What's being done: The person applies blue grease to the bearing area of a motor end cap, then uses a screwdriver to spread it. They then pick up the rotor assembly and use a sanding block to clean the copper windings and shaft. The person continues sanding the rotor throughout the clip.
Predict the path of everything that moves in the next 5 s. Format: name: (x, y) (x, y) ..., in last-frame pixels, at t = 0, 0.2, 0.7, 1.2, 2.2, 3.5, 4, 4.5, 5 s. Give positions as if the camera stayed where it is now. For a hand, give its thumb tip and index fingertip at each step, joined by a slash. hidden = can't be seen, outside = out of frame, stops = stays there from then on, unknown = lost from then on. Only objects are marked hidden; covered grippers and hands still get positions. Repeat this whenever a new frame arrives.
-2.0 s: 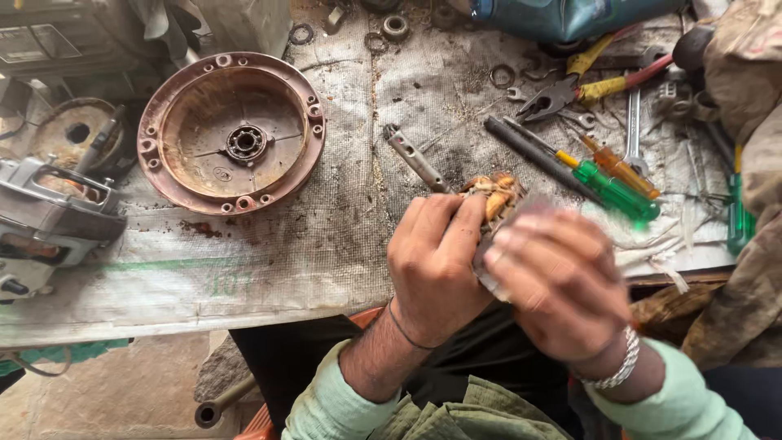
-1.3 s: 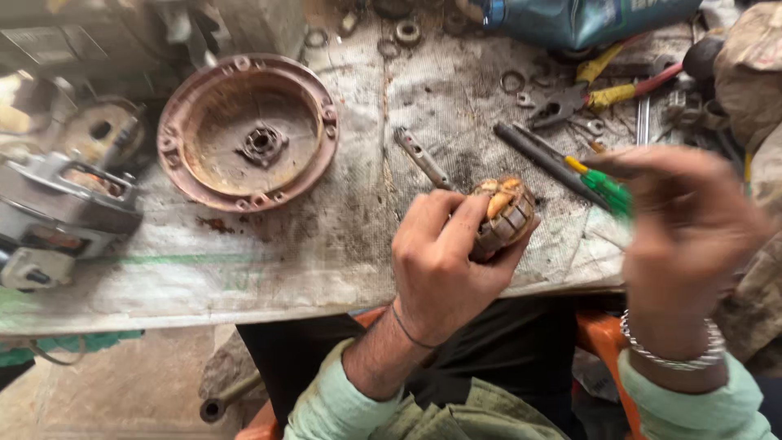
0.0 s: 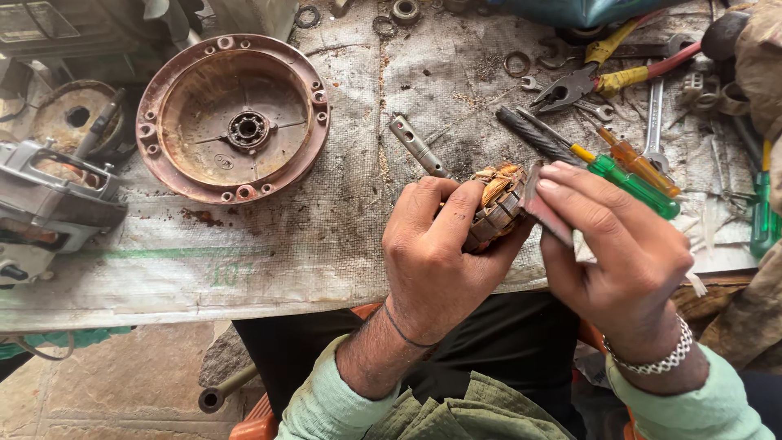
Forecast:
folded reddish-brown sandpaper: (545, 204) (546, 201) (552, 188) (548, 191) (536, 212) (541, 202) (535, 209) (528, 218) (523, 227)
left hand: (526, 222)/(486, 182) (521, 224)/(485, 180) (513, 226)/(488, 186) (515, 225)/(490, 185) (524, 224)/(492, 194) (524, 226)/(494, 199) (526, 229)/(492, 199) (525, 229)/(487, 209) (523, 228)/(492, 200)
right hand: (545, 202)/(548, 181) (549, 205)/(546, 184) (562, 222)/(533, 207) (555, 223)/(527, 214) (533, 226)/(519, 224) (537, 219)/(524, 218) (526, 228)/(514, 224) (532, 233)/(515, 224) (538, 228)/(520, 220)

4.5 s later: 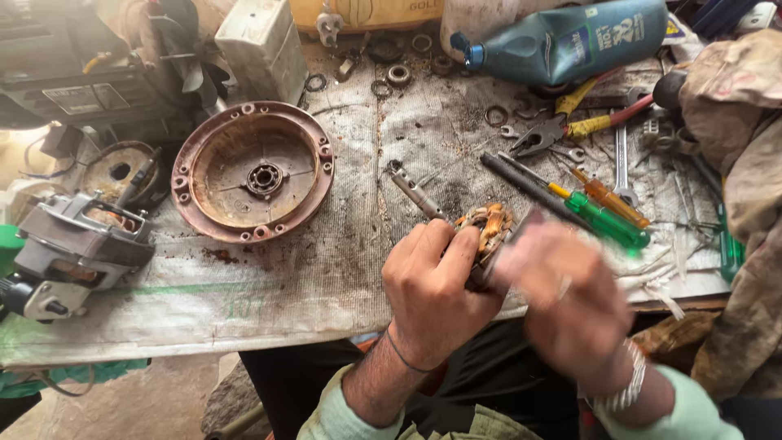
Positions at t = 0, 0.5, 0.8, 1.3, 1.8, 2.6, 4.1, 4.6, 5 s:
folded reddish-brown sandpaper: (513, 248) (509, 257) (510, 249) (516, 243) (525, 239) (518, 253) (523, 232) stops
right hand: (519, 261)/(501, 254) (524, 257)/(505, 250) (522, 268)/(505, 261) (519, 263)/(503, 256) (510, 273)/(501, 267) (519, 264)/(502, 255) (545, 251)/(515, 238) (549, 243)/(516, 231) (535, 242)/(521, 233)

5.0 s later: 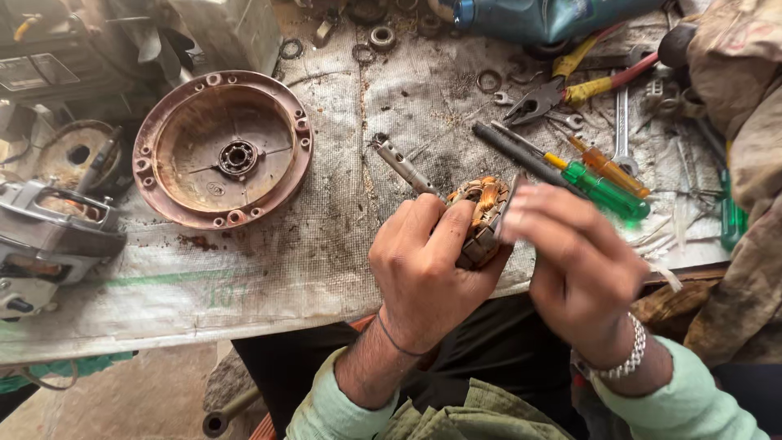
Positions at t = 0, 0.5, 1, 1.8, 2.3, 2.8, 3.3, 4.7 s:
folded reddish-brown sandpaper: (516, 210) (539, 189) (562, 169) (523, 197) (524, 199) (528, 196) (528, 198) (509, 231)
left hand: (501, 234)/(472, 210) (509, 241)/(465, 186) (484, 239)/(446, 196) (500, 239)/(467, 190) (507, 246)/(481, 195) (499, 243)/(480, 196) (506, 243)/(482, 195) (504, 248)/(479, 199)
right hand: (530, 217)/(515, 209) (540, 188)/(534, 176) (564, 173)/(570, 157) (531, 201)/(516, 183) (532, 217)/(513, 209) (539, 230)/(510, 219) (534, 234)/(508, 228) (521, 245)/(499, 241)

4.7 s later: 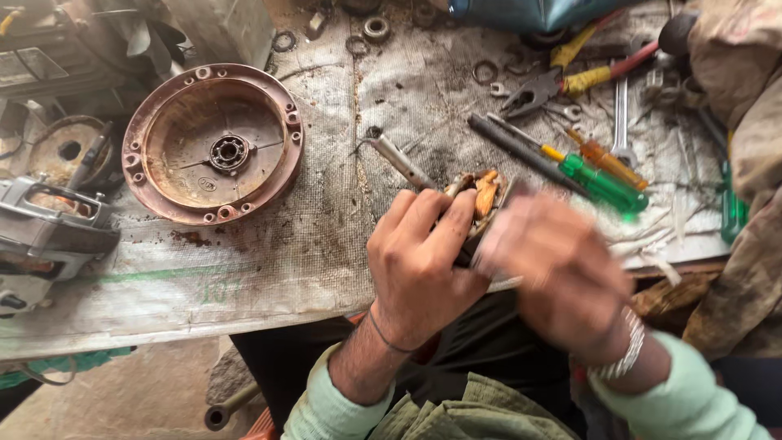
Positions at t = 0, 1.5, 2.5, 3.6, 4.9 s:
folded reddish-brown sandpaper: (505, 225) (576, 166) (515, 206) (516, 191) (532, 188)
left hand: (500, 242)/(475, 193) (510, 228)/(468, 188) (500, 231)/(470, 187) (492, 230)/(471, 185) (506, 232)/(481, 175)
right hand: (517, 239)/(495, 235) (598, 172)/(595, 139) (517, 215)/(515, 204) (520, 215)/(497, 214) (525, 203)/(516, 197)

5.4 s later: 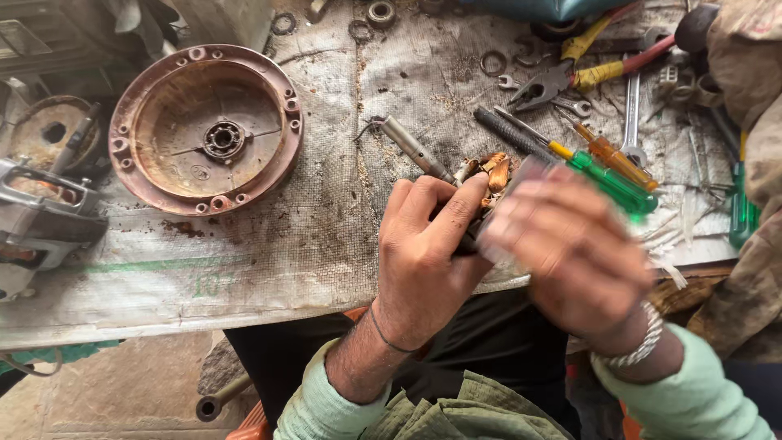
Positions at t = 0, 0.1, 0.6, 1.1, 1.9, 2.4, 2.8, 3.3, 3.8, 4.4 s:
folded reddish-brown sandpaper: (513, 205) (526, 200) (532, 200) (531, 199) (509, 239) (511, 234) (600, 164) (589, 146) (593, 156) (599, 190)
left hand: (492, 236)/(487, 176) (492, 239)/(486, 177) (487, 244)/(486, 176) (495, 247)/(491, 179) (503, 238)/(490, 175) (502, 237)/(487, 172) (507, 225)/(480, 173) (507, 221)/(475, 171) (512, 223)/(478, 171) (515, 227)/(483, 173)
right hand: (505, 234)/(493, 223) (514, 232)/(502, 223) (520, 235)/(504, 230) (527, 224)/(508, 223) (532, 224)/(510, 223) (531, 223)/(513, 219) (626, 155)/(619, 150) (615, 150)/(613, 117) (601, 162)/(627, 107) (591, 193)/(618, 186)

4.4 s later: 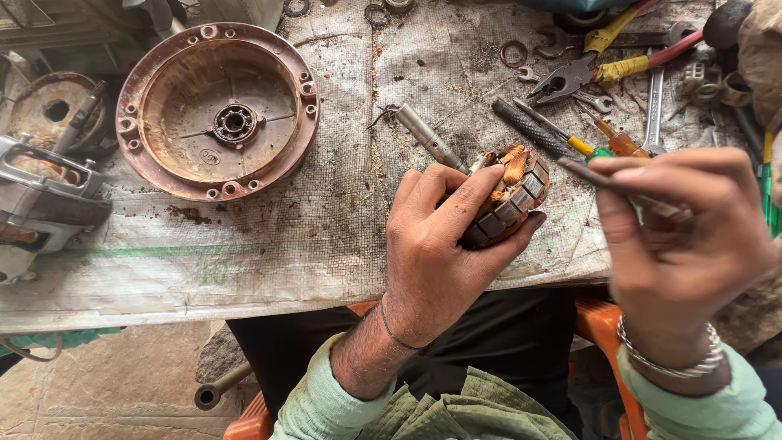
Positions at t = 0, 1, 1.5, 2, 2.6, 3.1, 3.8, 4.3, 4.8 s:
folded reddish-brown sandpaper: (618, 188) (603, 179) (549, 218) (536, 227) (565, 202) stops
left hand: (531, 224)/(501, 167) (534, 227)/(498, 169) (515, 235)/(505, 164) (516, 240)/(509, 169) stops
right hand: (609, 191)/(639, 185) (582, 177)/(605, 165) (526, 227)/(539, 204) (534, 231)/(541, 220) (543, 225)/(545, 217) (541, 221)/(546, 215) (536, 224)/(544, 213) (543, 223)/(548, 209) (547, 217)/(548, 203)

